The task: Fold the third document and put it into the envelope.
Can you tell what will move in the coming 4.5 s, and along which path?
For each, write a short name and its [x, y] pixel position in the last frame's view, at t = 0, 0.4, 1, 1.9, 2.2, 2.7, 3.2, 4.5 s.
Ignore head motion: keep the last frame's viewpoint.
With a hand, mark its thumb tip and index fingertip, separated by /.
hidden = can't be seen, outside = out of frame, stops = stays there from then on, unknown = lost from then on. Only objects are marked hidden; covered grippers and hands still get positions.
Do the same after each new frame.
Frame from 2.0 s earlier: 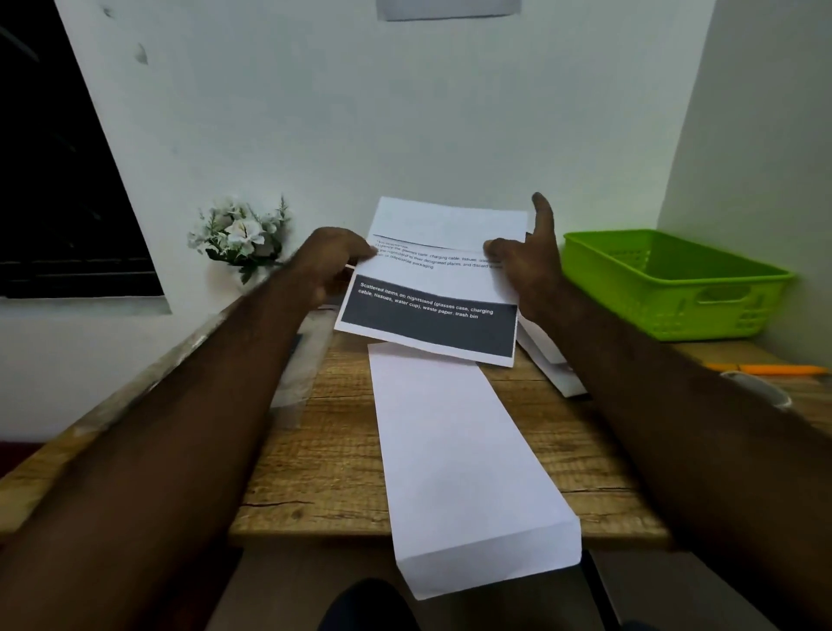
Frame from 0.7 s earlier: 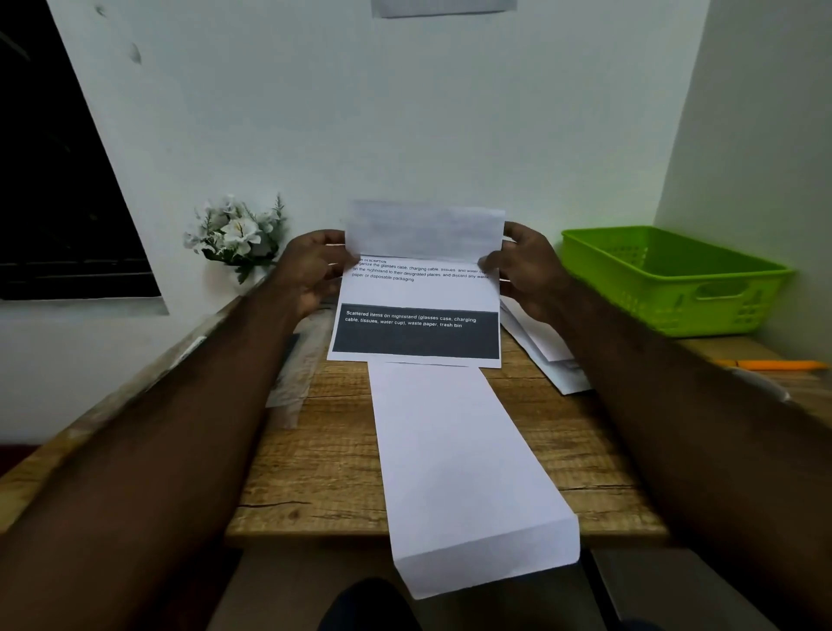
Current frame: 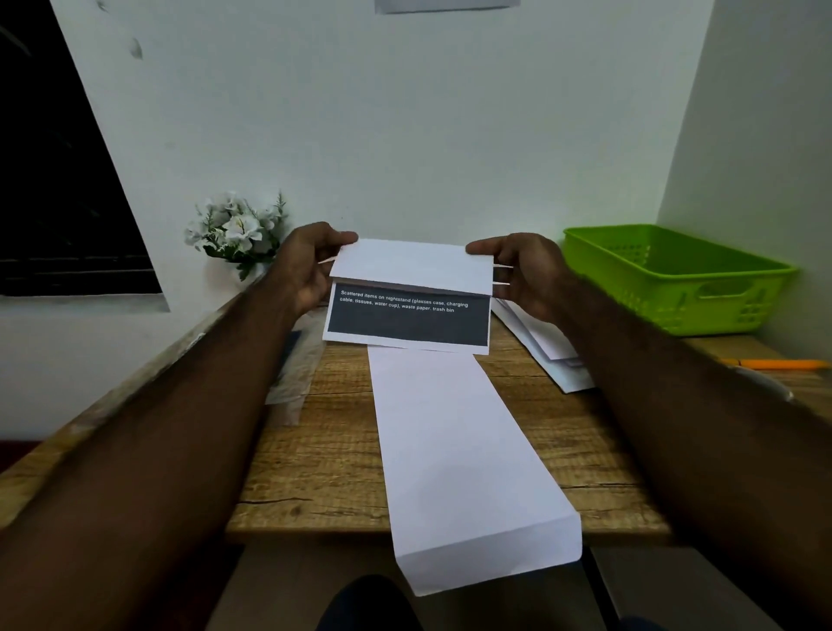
printed paper document: [411, 291] [413, 269] [420, 251] [416, 272] [421, 266] [466, 250] [461, 255] [449, 241]
long white envelope: [462, 455] [462, 455] [462, 455] [462, 455] [462, 455] [460, 447] [455, 440] [421, 269]
left hand: [342, 245]/[357, 243] [357, 267]/[354, 225] [368, 274]/[366, 235] [361, 257]/[366, 243] [371, 242]/[368, 221] [422, 355]/[416, 328] [416, 345]/[414, 326] [330, 257]/[332, 239]
right hand: [499, 262]/[469, 253] [481, 278]/[483, 235] [486, 266]/[479, 241] [470, 269]/[471, 252] [464, 278]/[461, 261] [490, 267]/[497, 252] [487, 270]/[493, 255] [483, 263]/[484, 248]

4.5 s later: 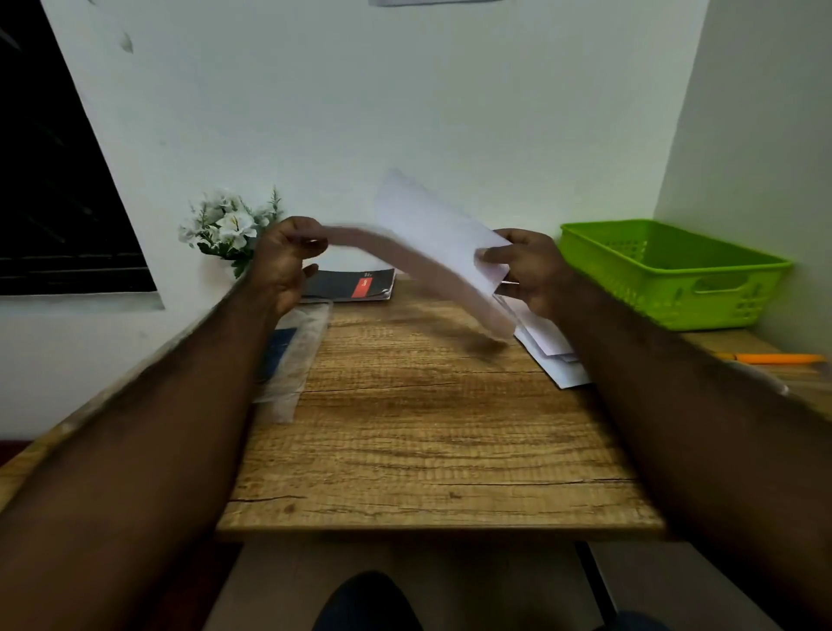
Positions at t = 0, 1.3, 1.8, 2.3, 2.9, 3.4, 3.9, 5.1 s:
printed paper document: [445, 237] [455, 275] [457, 272] [456, 260] [461, 257] [462, 284] [463, 285] [449, 289]
long white envelope: [416, 264] [409, 342] [399, 342] [367, 328] [335, 327] [330, 324] [329, 324] [337, 332]
left hand: [325, 253]/[327, 235] [427, 363]/[462, 302] [429, 376]/[463, 313] [452, 324]/[436, 290] [415, 309]/[384, 286] [408, 289]/[388, 279] [413, 288]/[375, 288] [392, 262]/[383, 283]
right hand: [479, 259]/[480, 243] [503, 276]/[483, 259] [501, 272]/[477, 251] [509, 259]/[486, 233] [528, 258]/[503, 240] [517, 250]/[500, 243] [500, 253]/[498, 243] [484, 271]/[471, 261]

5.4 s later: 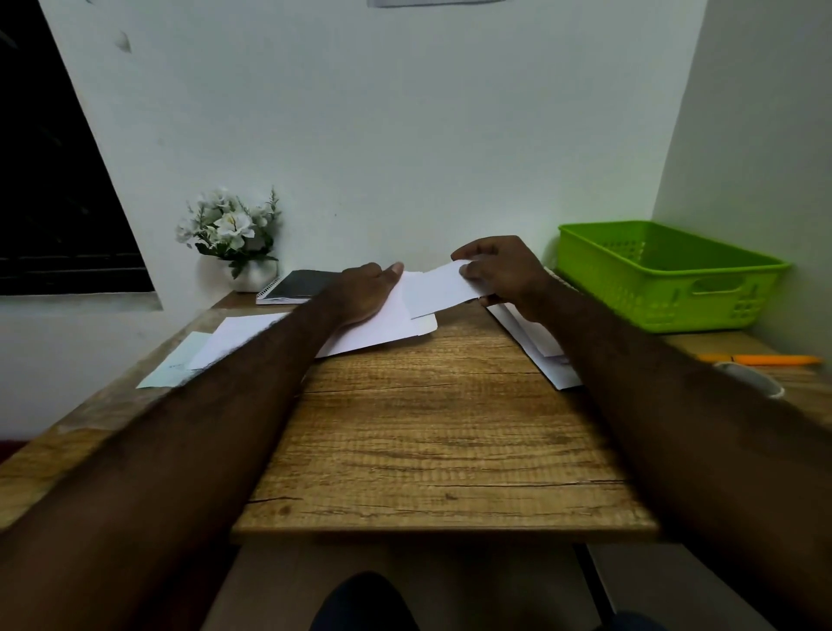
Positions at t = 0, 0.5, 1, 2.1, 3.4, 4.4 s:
printed paper document: [437, 289] [434, 288] [436, 293] [439, 297] [476, 269] [461, 257]
long white envelope: [341, 334] [347, 335] [351, 336] [355, 338] [358, 330] [357, 289]
left hand: [399, 262]/[383, 283] [405, 257]/[384, 284] [403, 257]/[380, 280] [413, 249]/[395, 272] [426, 342]/[430, 242] [434, 329]/[429, 230]
right hand: [462, 270]/[453, 258] [441, 270]/[449, 250] [446, 284]/[444, 270] [437, 288]/[435, 274] [465, 273]/[464, 270] [468, 264]/[472, 259]

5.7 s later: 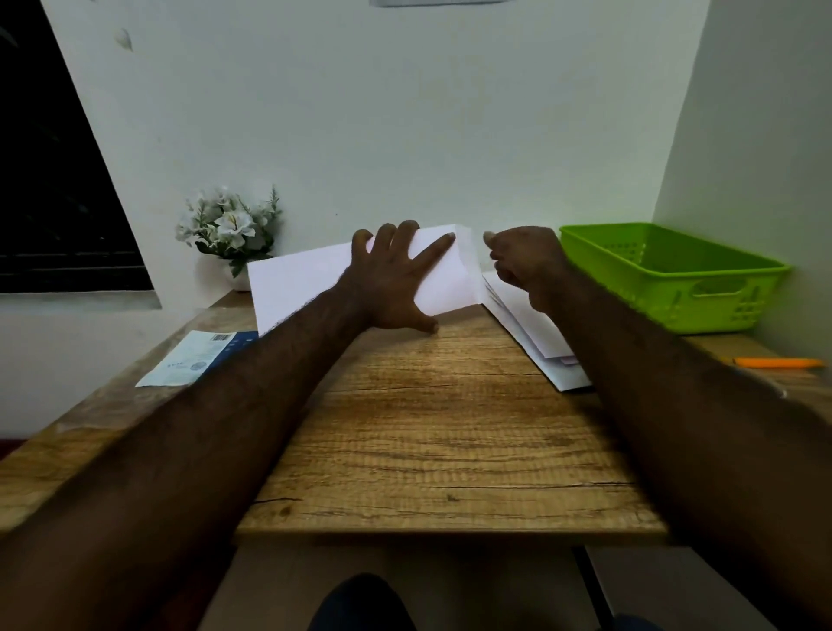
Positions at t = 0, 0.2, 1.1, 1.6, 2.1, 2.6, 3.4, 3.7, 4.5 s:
long white envelope: [358, 281] [358, 279] [363, 274] [470, 213] [383, 233] [417, 260] [414, 261] [406, 261] [414, 327]
left hand: [441, 327]/[443, 231] [437, 323]/[432, 230] [435, 314]/[451, 238] [423, 231]/[454, 206] [323, 171]/[329, 159] [344, 242]/[342, 242] [333, 239]/[322, 246] [327, 247]/[318, 257] [428, 278]/[415, 272]
right hand: [481, 236]/[487, 246] [450, 255]/[462, 267] [456, 277]/[452, 260] [495, 229]/[475, 202] [451, 265]/[442, 259] [488, 249]/[489, 248] [486, 253]/[486, 244] [487, 264]/[487, 233] [472, 289]/[474, 260]

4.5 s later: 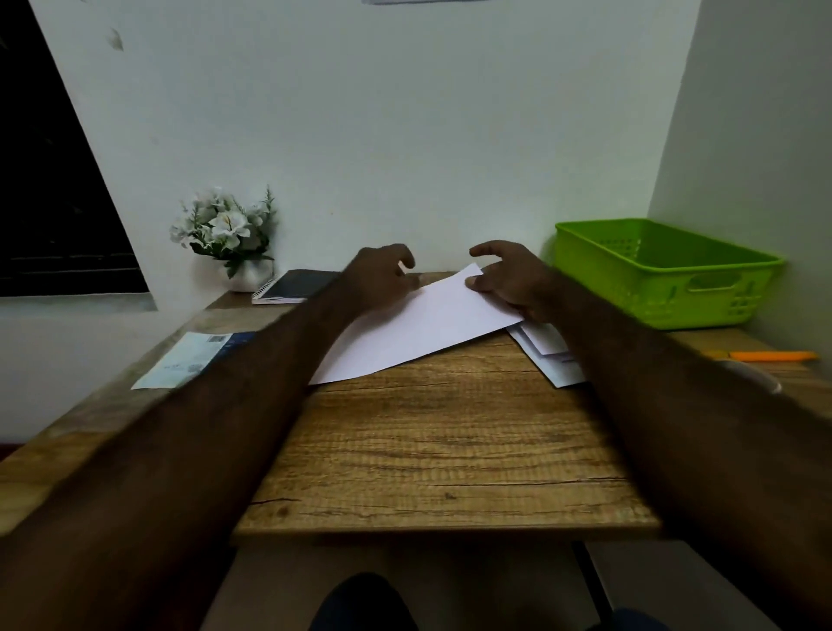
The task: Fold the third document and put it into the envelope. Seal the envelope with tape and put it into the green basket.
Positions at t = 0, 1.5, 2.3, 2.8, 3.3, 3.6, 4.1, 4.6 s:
long white envelope: [410, 325] [431, 334] stops
small roll of printed tape: [754, 376] [732, 389] [571, 260] [491, 258] [475, 264] stops
left hand: [424, 276]/[411, 270] [638, 341]/[636, 331] [551, 235]/[576, 207] [489, 274]/[485, 253] [482, 281]/[476, 257] stops
right hand: [468, 286]/[470, 257] [727, 372]/[719, 352] [596, 253]/[587, 226] [512, 250]/[513, 235] [498, 260]/[498, 258] [501, 255]/[503, 257] stops

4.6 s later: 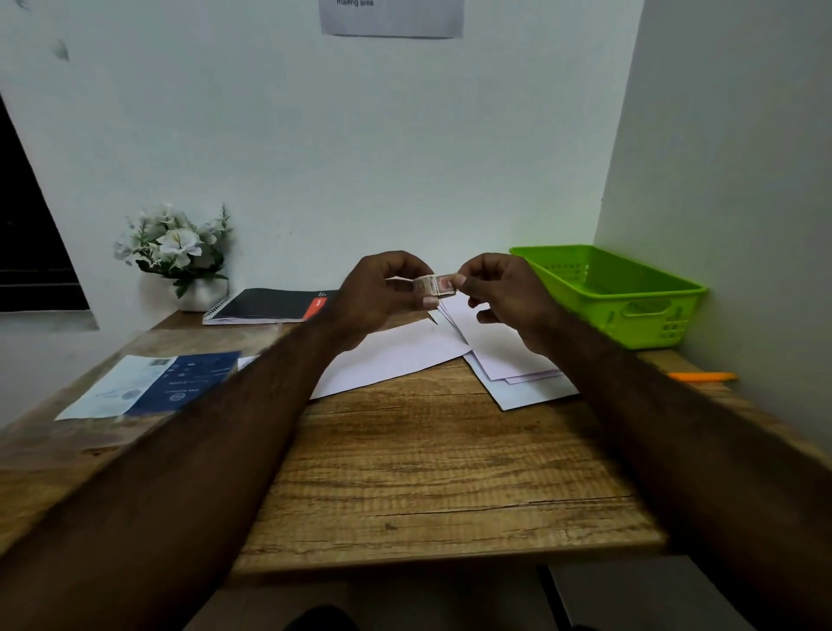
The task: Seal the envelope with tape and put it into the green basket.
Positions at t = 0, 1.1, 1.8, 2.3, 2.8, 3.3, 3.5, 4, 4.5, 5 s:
long white envelope: [372, 356] [372, 356] [372, 356] [384, 362] [380, 371] [373, 365] [373, 363] [372, 365] [368, 372] [368, 373]
small roll of printed tape: [428, 286] [359, 314] [345, 301] [345, 301] [345, 301] hidden hidden hidden hidden hidden
small stamp-like piece of tape: [447, 284] [441, 293] [448, 295] [456, 300] [447, 301] [439, 277] [429, 285] [430, 293] [442, 293] [435, 303]
left hand: [434, 305]/[430, 281] [356, 327]/[355, 311] [413, 316]/[406, 302] [439, 344]/[410, 328] [437, 326]/[399, 323] [419, 294]/[415, 289] [414, 291]/[415, 287] [408, 290]/[413, 289] [414, 296]/[421, 291] [416, 297]/[425, 297]
right hand: [453, 277]/[457, 281] [452, 288]/[456, 292] [458, 293]/[462, 295] [464, 298]/[466, 294] [452, 299]/[455, 301] [449, 278]/[448, 280] [436, 289]/[440, 296] [422, 293]/[440, 303] [453, 288]/[431, 285] [437, 294]/[429, 269]

